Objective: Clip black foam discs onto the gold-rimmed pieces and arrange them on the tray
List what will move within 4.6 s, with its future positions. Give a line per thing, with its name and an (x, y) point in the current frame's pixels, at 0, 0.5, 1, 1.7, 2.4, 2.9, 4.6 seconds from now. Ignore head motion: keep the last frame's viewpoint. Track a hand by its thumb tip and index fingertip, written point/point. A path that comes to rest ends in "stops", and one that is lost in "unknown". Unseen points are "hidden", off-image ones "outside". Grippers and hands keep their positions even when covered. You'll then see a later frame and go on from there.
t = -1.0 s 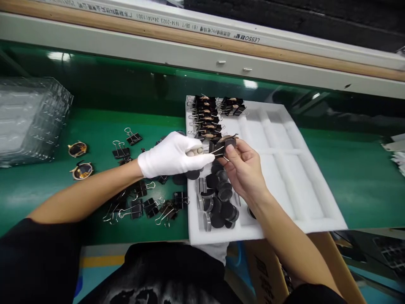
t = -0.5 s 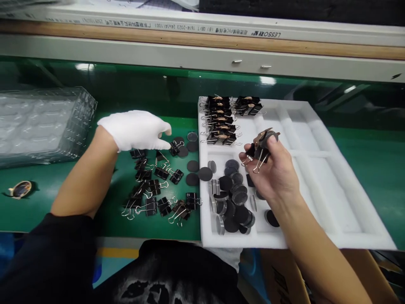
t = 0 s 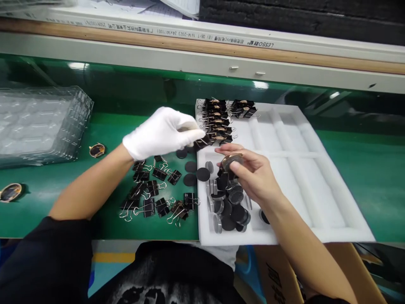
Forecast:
black binder clip: (227, 173) (221, 176) (222, 177) (222, 176) (230, 176) (245, 169) (247, 117)
black binder clip: (201, 143) (218, 148) (226, 149) (222, 147) (218, 152) (227, 166) hidden
left hand: (203, 135)/(194, 144) (218, 149)/(206, 152) (213, 165)/(199, 150) (219, 156)/(199, 156) (214, 147)/(188, 151) (221, 168)/(195, 168) (249, 109)/(239, 106)
right hand: (228, 163)/(225, 160) (222, 166)/(221, 160) (224, 166)/(223, 160) (224, 167)/(222, 159) (227, 162)/(224, 161) (227, 177)/(224, 170) (252, 155)/(249, 150)

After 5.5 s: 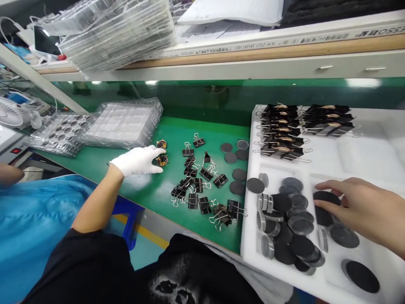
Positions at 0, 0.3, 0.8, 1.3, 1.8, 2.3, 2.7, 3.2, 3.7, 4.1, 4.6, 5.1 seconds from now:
gold-rimmed piece: (161, 160) (166, 157) (256, 169) (277, 174) (256, 162) (183, 124) (192, 130) (195, 134) (195, 122) (235, 130) (238, 147) (252, 139)
black foam disc: hidden (331, 170) (284, 176) (278, 177) (257, 163) (183, 124) (193, 130) (195, 134) (195, 122) (235, 130) (237, 149) (250, 140)
black binder clip: (188, 152) (188, 152) (188, 152) (188, 152) (188, 152) (188, 152) (188, 152) (188, 152) (188, 152) (188, 152) (230, 140) (231, 137)
black binder clip: (199, 143) (199, 143) (199, 143) (199, 143) (199, 143) (200, 141) (206, 137) (210, 140) (206, 135) hidden hidden hidden
left hand: (164, 167)/(165, 152) (171, 162)/(165, 157) (255, 174)/(246, 157) (275, 179)/(269, 162) (260, 160)/(248, 161) (183, 119)/(184, 121) (194, 127)/(195, 130) (197, 132)/(197, 129) (194, 119)/(193, 118) (214, 131)/(211, 126) (233, 139)/(219, 138) (231, 131)/(215, 141)

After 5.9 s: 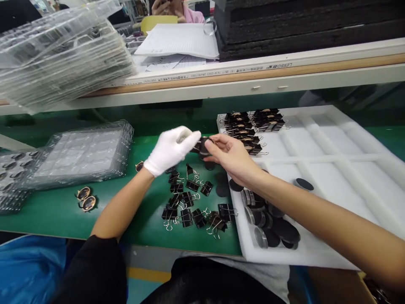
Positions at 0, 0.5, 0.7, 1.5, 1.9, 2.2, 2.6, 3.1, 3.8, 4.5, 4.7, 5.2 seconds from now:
gold-rimmed piece: (206, 146) (160, 128) (162, 137) (169, 154) (171, 155) (171, 154) (187, 141) (270, 163) (288, 126) (279, 134) (275, 135) (275, 135)
black foam disc: (206, 147) (164, 127) (169, 136) (174, 155) (177, 156) (177, 154) (193, 139) (251, 167) (285, 131) (277, 134) hidden hidden
black binder clip: (199, 145) (156, 128) (161, 136) (167, 157) (170, 157) (169, 155) (182, 143) (248, 163) (278, 128) (268, 136) stops
black binder clip: hidden (172, 158) (182, 155) (187, 155) (187, 154) (180, 152) (202, 139) (268, 165) (296, 131) (287, 131) (280, 133) (285, 135)
gold-rimmed piece: (140, 167) (140, 167) (140, 167) (140, 167) (140, 167) (140, 167) (140, 167) (140, 167) (140, 167) (140, 167) (146, 167) (162, 159)
left hand: (196, 131)/(190, 143) (153, 115)/(150, 133) (158, 124)/(155, 139) (167, 150)/(164, 162) (172, 151)/(168, 161) (171, 147)/(168, 156) (182, 132)/(183, 151) (246, 168)/(227, 169) (231, 159)/(227, 153) unknown
right hand: (204, 139)/(205, 143) (172, 156)/(176, 158) (180, 146)/(187, 144) (185, 135)/(188, 132) (186, 135)/(188, 134) (183, 126)/(186, 130) (201, 145)/(196, 136) (260, 166)/(252, 158) (282, 130)/(278, 124) (282, 136)/(283, 127) (286, 131)/(283, 127) (230, 171)/(227, 170)

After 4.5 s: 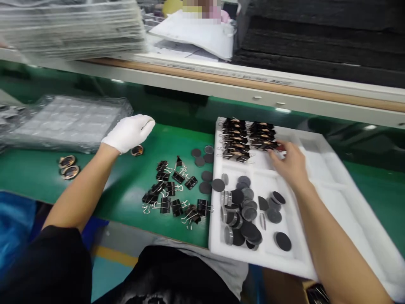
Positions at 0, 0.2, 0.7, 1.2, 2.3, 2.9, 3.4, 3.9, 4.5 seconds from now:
gold-rimmed piece: (137, 150) (137, 150) (154, 146) (196, 137) (218, 154) (225, 151) (220, 159) (219, 163) (235, 145)
black foam disc: hidden hidden hidden (200, 155) (220, 155) (225, 152) (223, 159) (221, 164) (236, 145)
black binder clip: (180, 161) (180, 161) (180, 161) (180, 161) hidden hidden (209, 145) (215, 147) (218, 148)
right hand: (270, 151)/(273, 142) (274, 147)/(273, 143) (215, 170)/(213, 168) (202, 159)/(202, 160) (218, 154)/(219, 150) (225, 148)/(226, 147) (223, 157)/(222, 155) (221, 163)/(219, 159) (236, 143)/(237, 143)

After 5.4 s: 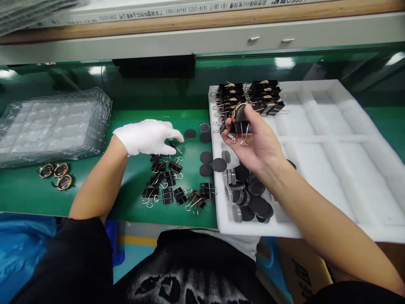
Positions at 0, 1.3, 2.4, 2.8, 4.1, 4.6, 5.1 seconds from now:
gold-rimmed piece: (242, 115) (219, 136) (244, 151) (249, 143) (308, 97) (275, 108) (271, 112)
black foam disc: (242, 116) (220, 136) (244, 154) (247, 146) (302, 102) (272, 112) (269, 115)
black binder clip: (241, 127) (220, 148) (259, 146) (265, 140) (322, 97) (285, 109) (283, 110)
black binder clip: (171, 149) (209, 117) (228, 158) (231, 147) (290, 101) (263, 112) (261, 114)
left hand: (178, 151)/(181, 143) (210, 129)/(188, 139) (224, 169)/(197, 172) (226, 158)/(212, 158) (206, 120)/(206, 126) (207, 123)/(206, 130) (176, 119)/(181, 124)
right hand: (241, 102)/(240, 112) (216, 128)/(212, 131) (236, 162)/(236, 159) (238, 144)/(235, 146) (301, 104)/(300, 96) (273, 114)/(273, 107) (279, 112)/(281, 109)

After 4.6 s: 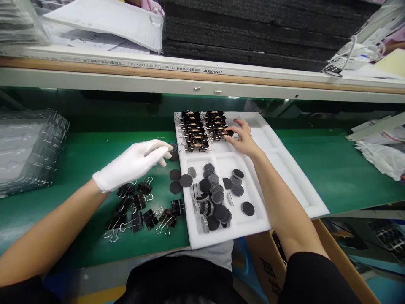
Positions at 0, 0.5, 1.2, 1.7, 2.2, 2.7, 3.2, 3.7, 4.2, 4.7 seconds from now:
gold-rimmed piece: outside outside outside outside (66, 211) (103, 182) stops
gold-rimmed piece: outside outside outside outside (68, 201) (111, 168) stops
gold-rimmed piece: outside outside outside outside (36, 186) (100, 161) (96, 162) (127, 146) (180, 166) (186, 163)
black foam disc: hidden hidden hidden hidden hidden hidden (217, 187) (217, 187) (189, 162) (185, 163)
left hand: (169, 148)/(172, 153) (142, 146)/(148, 149) (103, 167)/(116, 167) outside (78, 216)/(70, 196) (103, 169)/(106, 149) (102, 169)/(103, 157) (127, 155)/(128, 125) (185, 170)/(192, 136) (188, 168)/(190, 142)

